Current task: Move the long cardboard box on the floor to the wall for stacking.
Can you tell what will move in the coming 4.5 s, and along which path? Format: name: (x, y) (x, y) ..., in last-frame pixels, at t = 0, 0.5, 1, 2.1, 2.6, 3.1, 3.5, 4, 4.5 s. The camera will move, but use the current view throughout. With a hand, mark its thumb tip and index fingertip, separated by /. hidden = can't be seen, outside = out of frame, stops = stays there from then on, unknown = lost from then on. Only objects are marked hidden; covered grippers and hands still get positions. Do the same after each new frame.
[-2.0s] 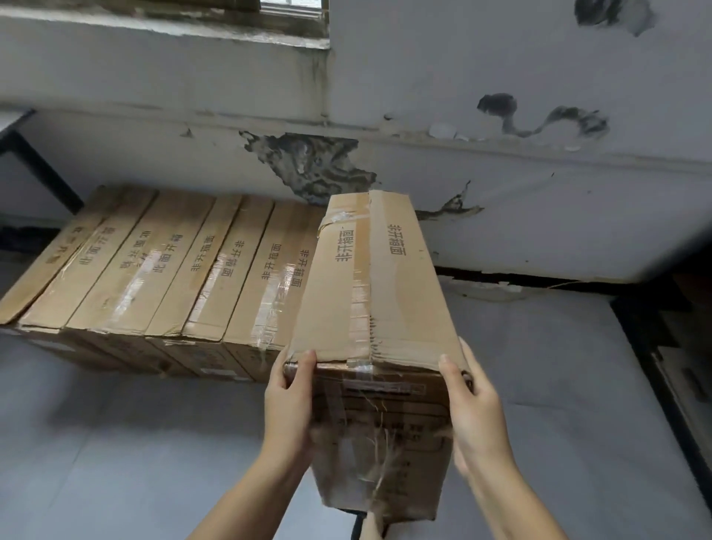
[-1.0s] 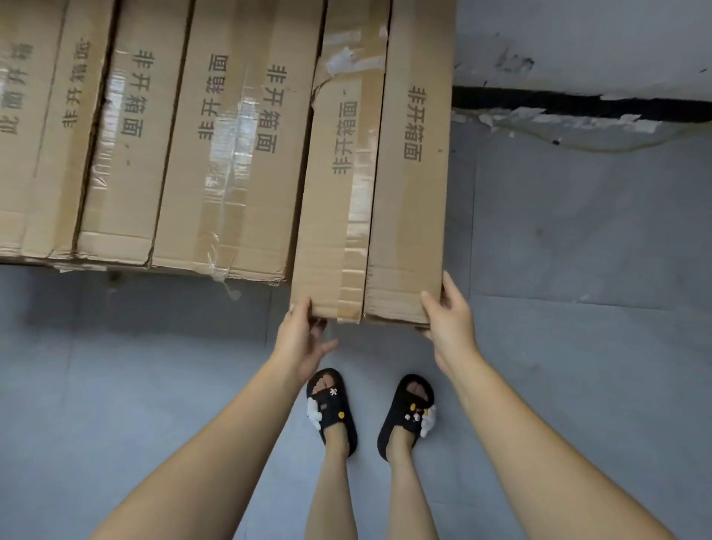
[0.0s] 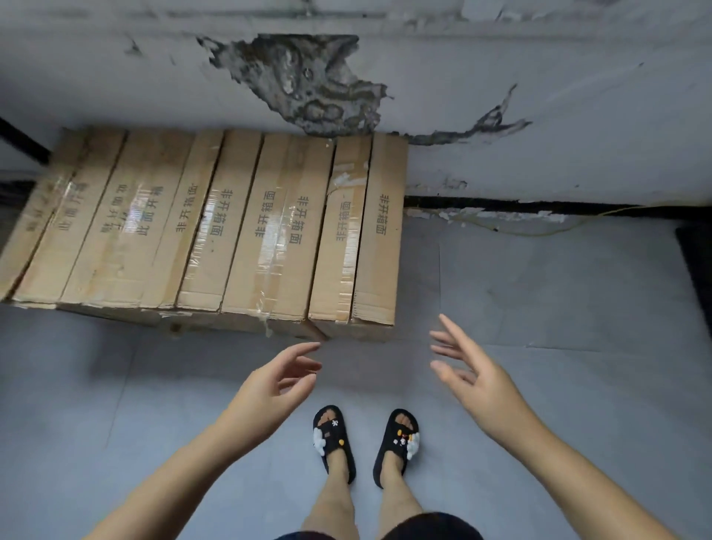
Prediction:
left hand: (312, 377)/(323, 346) (381, 516)/(411, 470) outside unknown
right hand: (433, 362)/(440, 316) outside/(559, 532) outside unknown

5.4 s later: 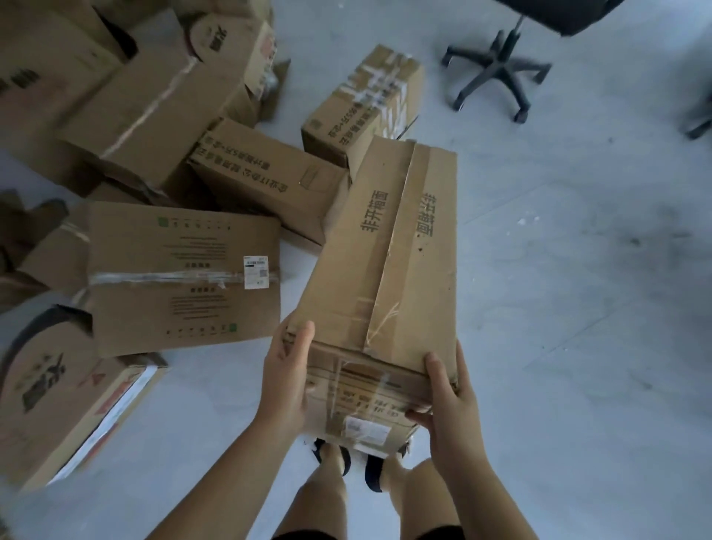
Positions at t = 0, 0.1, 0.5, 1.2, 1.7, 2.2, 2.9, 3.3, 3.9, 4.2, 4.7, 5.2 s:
long cardboard box with brown tape: (384, 289) (388, 294) (439, 352) outside outside hidden hidden outside outside outside outside outside
left hand: (310, 320)/(309, 311) (320, 345)/(318, 334) outside unknown
right hand: (430, 354)/(446, 329) (455, 372)/(467, 340) outside/(667, 490) outside unknown

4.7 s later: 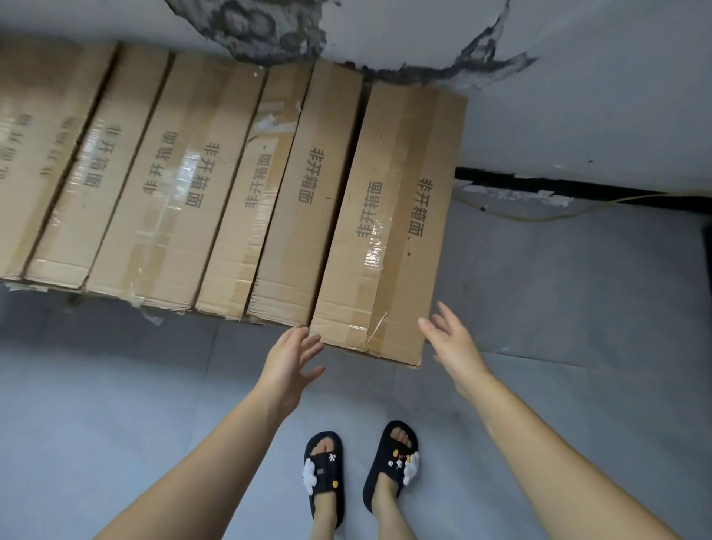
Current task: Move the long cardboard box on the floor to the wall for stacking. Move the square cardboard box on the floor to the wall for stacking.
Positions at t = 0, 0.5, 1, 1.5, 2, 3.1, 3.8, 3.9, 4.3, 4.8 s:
left hand: (305, 331)/(308, 327) outside outside unknown
right hand: (420, 317)/(432, 296) outside unknown

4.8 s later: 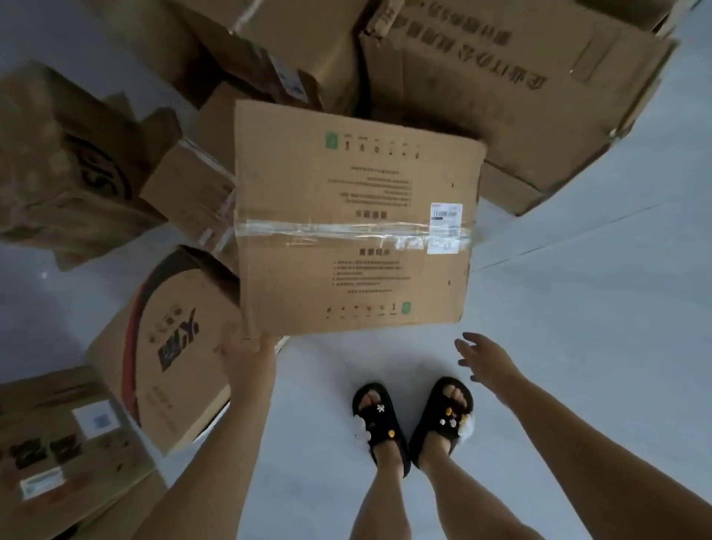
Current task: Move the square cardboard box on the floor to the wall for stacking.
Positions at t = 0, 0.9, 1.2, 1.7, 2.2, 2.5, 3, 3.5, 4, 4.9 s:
square cardboard box with green logos and white label: (356, 223) (376, 218) (470, 281) hidden hidden hidden hidden hidden hidden hidden
left hand: (274, 326)/(247, 326) (215, 263)/(213, 247) (194, 310)/(199, 280) unknown
right hand: (455, 341)/(461, 335) (543, 314)/(543, 305) outside unknown

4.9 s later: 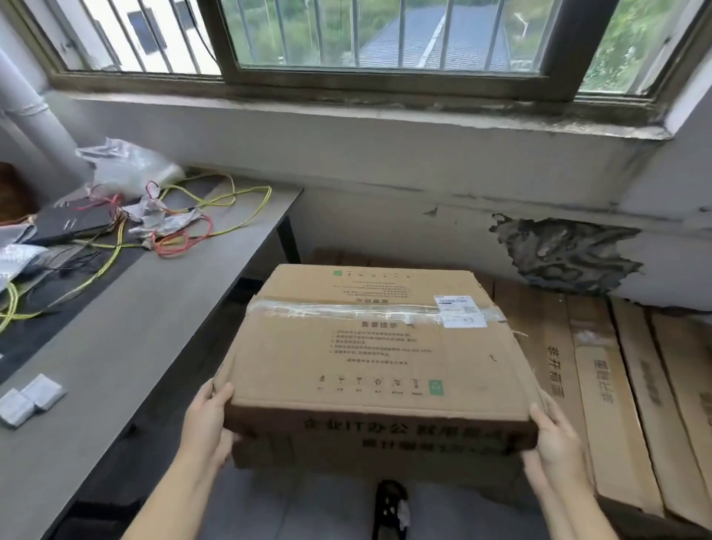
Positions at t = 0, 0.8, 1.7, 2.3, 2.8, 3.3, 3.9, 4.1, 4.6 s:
square cardboard box with green logos and white label: (376, 356) (362, 288) (361, 282) (361, 282) hidden hidden hidden hidden hidden
left hand: (233, 385)/(238, 372) (269, 293)/(266, 288) (287, 260)/(298, 245) (374, 472)/(414, 464) unknown
right hand: (528, 406)/(527, 387) (429, 332)/(440, 328) (368, 310)/(392, 287) outside unknown

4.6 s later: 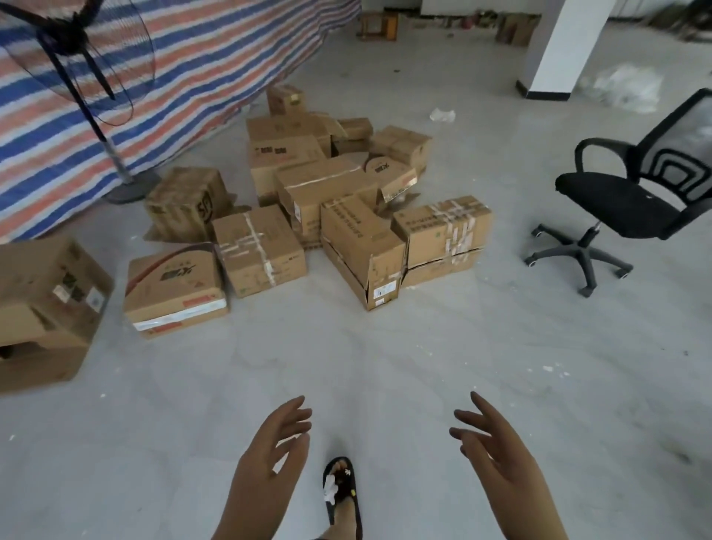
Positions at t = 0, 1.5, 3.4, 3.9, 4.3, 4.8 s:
worn flat cardboard box with loose end flaps: (363, 251) (363, 251) (337, 215) (283, 197) (201, 294) (109, 496)
left hand: (307, 437)/(315, 405) (362, 149)/(367, 142) (294, 149)/(291, 160) unknown
right hand: (463, 440)/(463, 400) (415, 166)/(420, 167) (401, 180)/(397, 182) (348, 136)/(345, 142) unknown

